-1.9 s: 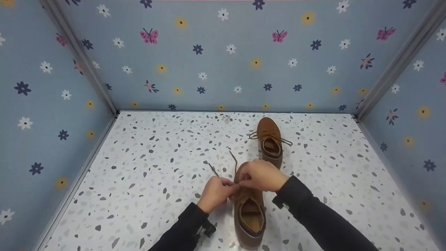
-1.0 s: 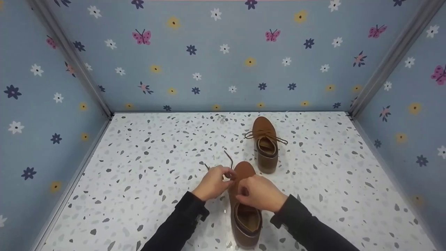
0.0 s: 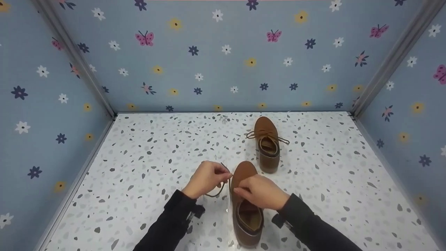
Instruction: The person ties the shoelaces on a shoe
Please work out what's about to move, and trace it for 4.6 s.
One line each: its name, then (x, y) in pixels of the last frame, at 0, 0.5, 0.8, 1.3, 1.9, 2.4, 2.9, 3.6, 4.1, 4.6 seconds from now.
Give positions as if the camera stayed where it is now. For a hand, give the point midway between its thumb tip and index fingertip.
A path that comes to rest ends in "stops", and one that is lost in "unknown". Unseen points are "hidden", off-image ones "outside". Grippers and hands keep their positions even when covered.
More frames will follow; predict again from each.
brown shoelace: (229, 183) (233, 192) (240, 193) (247, 190) (253, 195) (250, 193) (245, 190) stops
left hand: (226, 173) (227, 193) (235, 197) (242, 189) (254, 196) (245, 198) (236, 181) (235, 188) (234, 189) (231, 189)
right hand: (236, 189) (238, 181) (238, 179) (240, 180) (241, 179) (242, 181) (240, 182) (241, 203) (250, 188) (242, 185)

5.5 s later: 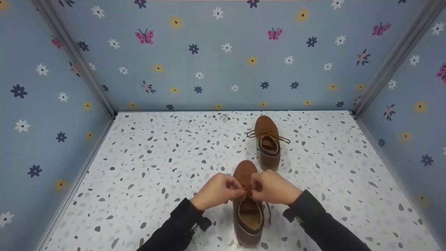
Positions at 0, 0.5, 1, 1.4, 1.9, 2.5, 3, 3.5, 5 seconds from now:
left hand: (238, 189) (245, 193) (240, 181) (238, 187) (239, 187) (233, 186) (222, 186) (230, 183) (219, 190)
right hand: (250, 187) (247, 182) (245, 182) (244, 185) (242, 192) (250, 185) (263, 191) (254, 194) (262, 204)

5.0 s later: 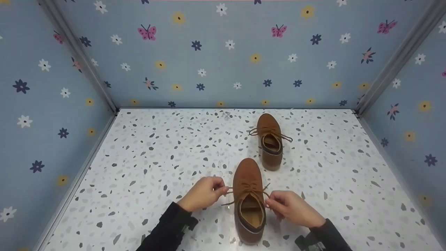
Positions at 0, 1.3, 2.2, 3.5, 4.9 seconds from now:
brown leather shoe: (249, 201) (249, 201) (249, 201) (249, 201) (230, 143)
brown shoelace: (249, 192) (249, 195) (249, 192) (248, 191) (229, 133)
left hand: (221, 188) (213, 189) (216, 185) (237, 207) (221, 146)
right hand: (264, 202) (279, 199) (278, 195) (252, 217) (232, 151)

